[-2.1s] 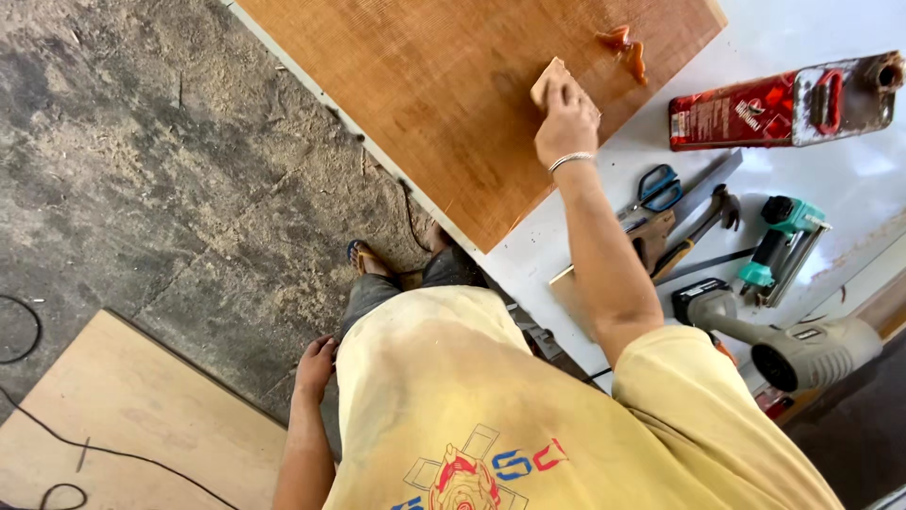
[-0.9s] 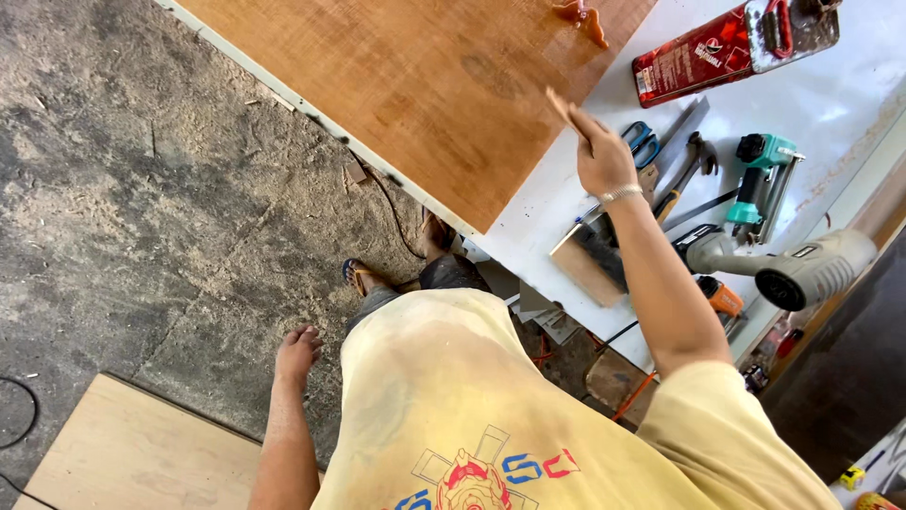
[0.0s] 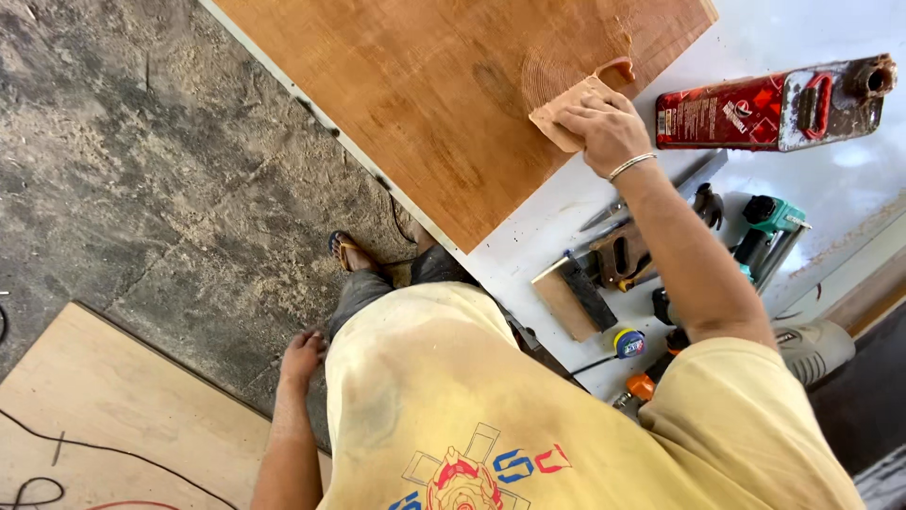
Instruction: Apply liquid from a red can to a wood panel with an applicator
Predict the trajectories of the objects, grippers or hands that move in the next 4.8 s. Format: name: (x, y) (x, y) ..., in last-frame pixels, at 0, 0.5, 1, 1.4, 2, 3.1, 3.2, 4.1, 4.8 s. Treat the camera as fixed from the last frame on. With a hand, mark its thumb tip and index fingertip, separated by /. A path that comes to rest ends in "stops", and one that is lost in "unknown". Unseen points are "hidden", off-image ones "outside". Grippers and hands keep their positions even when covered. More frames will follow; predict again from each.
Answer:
flat brown glue spreader: (571, 113) (587, 143) (567, 147) (654, 32) outside (590, 294) (602, 325) (645, 153) (611, 65)
red glue can: (764, 112) (764, 112) (764, 112) (764, 112) (764, 112) (764, 127) (771, 134) (785, 124) (785, 124)
left hand: (318, 333)/(322, 329) (302, 317)/(299, 316) (320, 311)/(318, 309) (317, 305)/(320, 303) (315, 299)/(318, 297) (716, 143)/(770, 34) (745, 162)/(788, 48) (223, 154)/(211, 156) (245, 191)/(244, 196)
right hand: (582, 134)/(554, 117) (595, 157)/(567, 153) (566, 160)/(545, 158) (661, 50)/(645, 38) (614, 29)/outside (585, 300)/(593, 306) (597, 333)/(603, 335) (641, 153)/(654, 165) (610, 67)/(623, 67)

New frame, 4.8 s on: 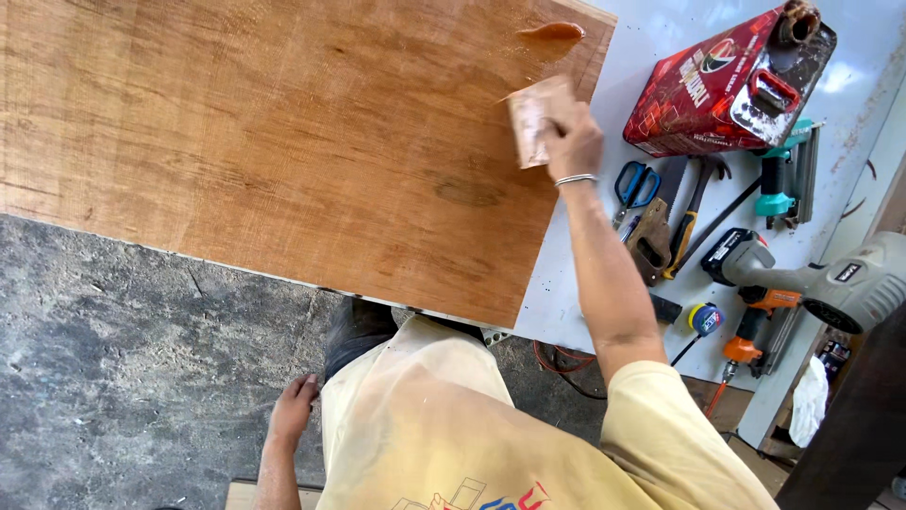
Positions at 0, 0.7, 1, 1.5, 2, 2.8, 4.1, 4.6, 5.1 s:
flat brown glue spreader: (542, 122) (558, 85) (587, 56) (558, 36) (525, 68) outside (516, 129) (513, 126) outside
left hand: (314, 377)/(314, 376) (311, 388)/(314, 385) (310, 379)/(313, 374) (322, 386)/(324, 384) (320, 382)/(321, 380) (335, 393)/(335, 390) (353, 396)/(354, 394) (350, 382)/(351, 378) (356, 399)/(354, 397)
right hand: (543, 123)/(554, 119) (557, 89)/(571, 74) (593, 59)/(612, 51) (551, 44)/(562, 18) (514, 71)/(552, 65) outside (515, 126)/(547, 124) (510, 124)/(531, 121) outside

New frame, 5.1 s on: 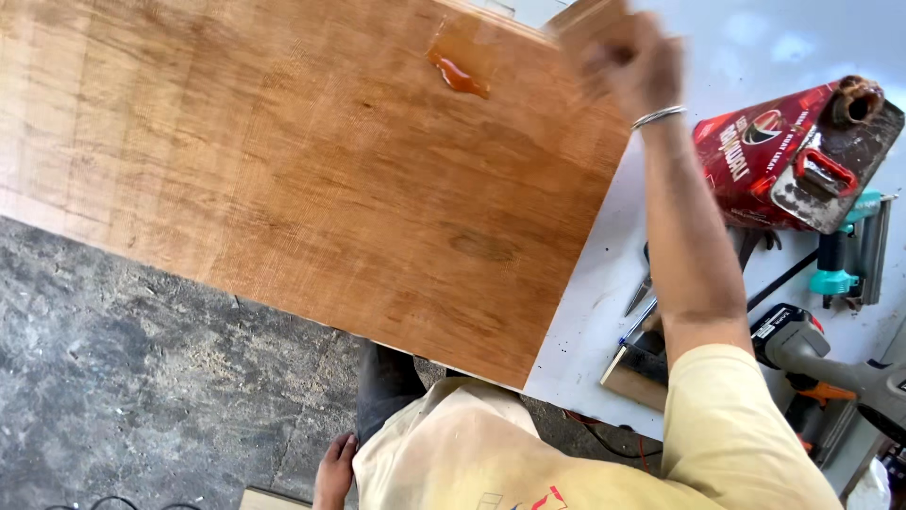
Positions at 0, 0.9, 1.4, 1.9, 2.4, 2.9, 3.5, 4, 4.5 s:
flat brown glue spreader: (592, 40) (398, 32) (407, 36) (346, 22) (348, 13) (289, 0) outside (245, 15) (322, 67)
left hand: (354, 437)/(354, 434) (274, 380)/(281, 377) (286, 392)/(294, 391) (260, 382)/(269, 380) (276, 389)/(285, 389) (240, 372)/(250, 373) (251, 376)/(262, 376) (248, 370)/(258, 370) (269, 364)/(277, 363)
right hand: (591, 54)/(611, 40) (408, 44)/(409, 25) (405, 39)/(430, 26) (337, 25)/(357, 2) (342, 14)/outside (286, 8)/outside outside (237, 19)/outside (331, 71)/(348, 61)

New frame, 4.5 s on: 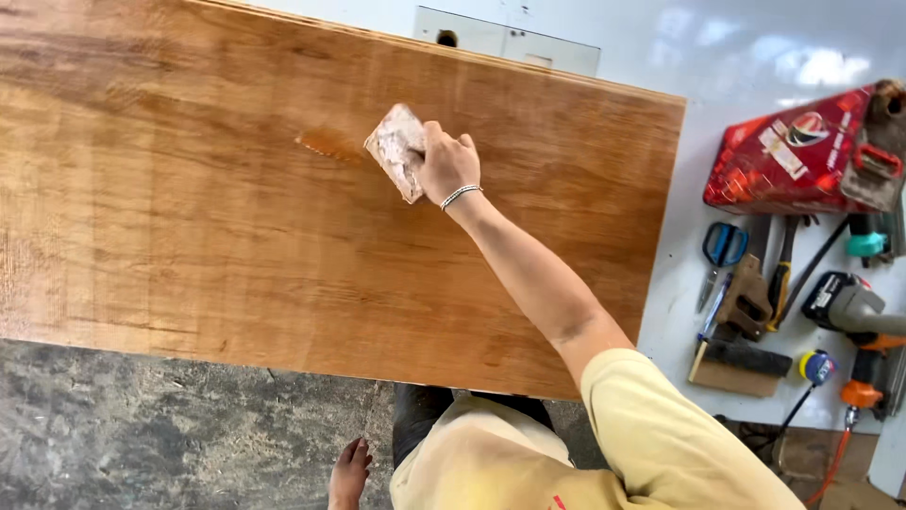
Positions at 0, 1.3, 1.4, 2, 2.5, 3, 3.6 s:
flat brown glue spreader: (402, 152) (346, 370) (337, 384) (418, 198) (131, 119) (311, 179) (383, 202)
left hand: (364, 440)/(366, 436) (340, 395)/(342, 399) (333, 408)/(344, 412) (207, 478)/(214, 469) (33, 449)/(59, 447) (74, 456)/(93, 451) (180, 486)/(198, 477)
right hand: (410, 153)/(426, 141) (342, 383)/(344, 387) (335, 391)/(340, 382) (408, 242)/(423, 203) (147, 149)/(114, 125) (335, 190)/(299, 181) (376, 237)/(371, 201)

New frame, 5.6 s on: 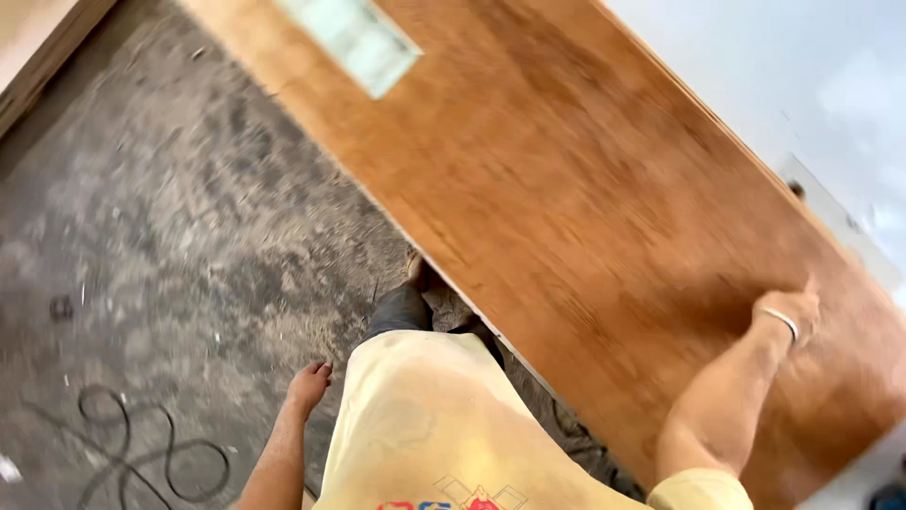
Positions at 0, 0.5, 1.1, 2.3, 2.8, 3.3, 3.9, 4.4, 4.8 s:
flat brown glue spreader: (810, 292) (351, 228) (236, 194) outside outside outside (113, 67) (278, 85) (530, 119)
left hand: (331, 361)/(333, 363) (319, 333)/(323, 332) (142, 281)/(158, 281) unknown
right hand: (775, 298)/(803, 267) (365, 240)/(368, 231) (220, 198)/(236, 193) outside outside outside (91, 62)/(127, 78) (269, 77)/(286, 87) (509, 126)/(521, 126)

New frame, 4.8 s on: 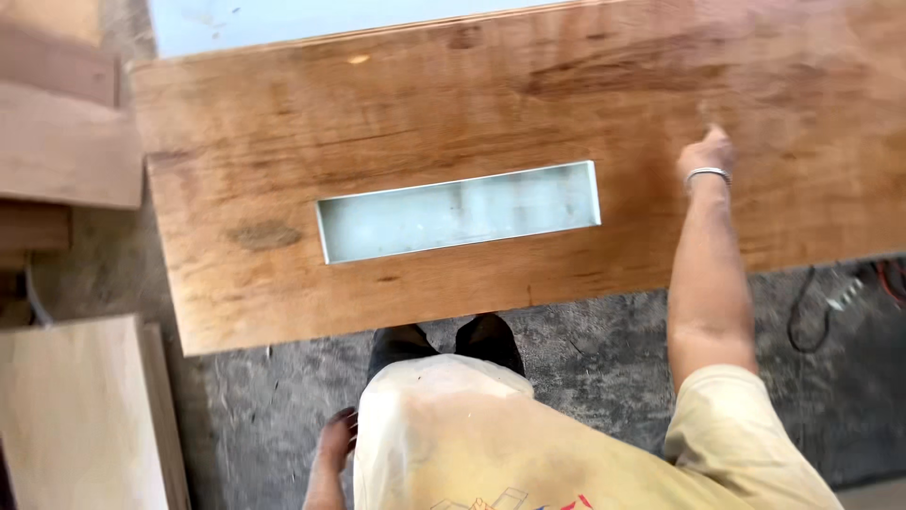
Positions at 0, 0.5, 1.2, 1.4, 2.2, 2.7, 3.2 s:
flat brown glue spreader: (709, 122) (507, 125) (182, 270) (166, 366) (676, 486) outside outside
left hand: (347, 417)/(352, 406) (365, 441)/(369, 429) (238, 434)/(243, 419) (271, 419)/(282, 407) (481, 362)/(465, 360) (590, 368)/(570, 359) (800, 387)/(779, 379)
right hand: (697, 143)/(699, 133) (497, 149)/(516, 122) (171, 293)/(178, 257) (179, 383)/(185, 365) (676, 488)/(661, 481) outside outside

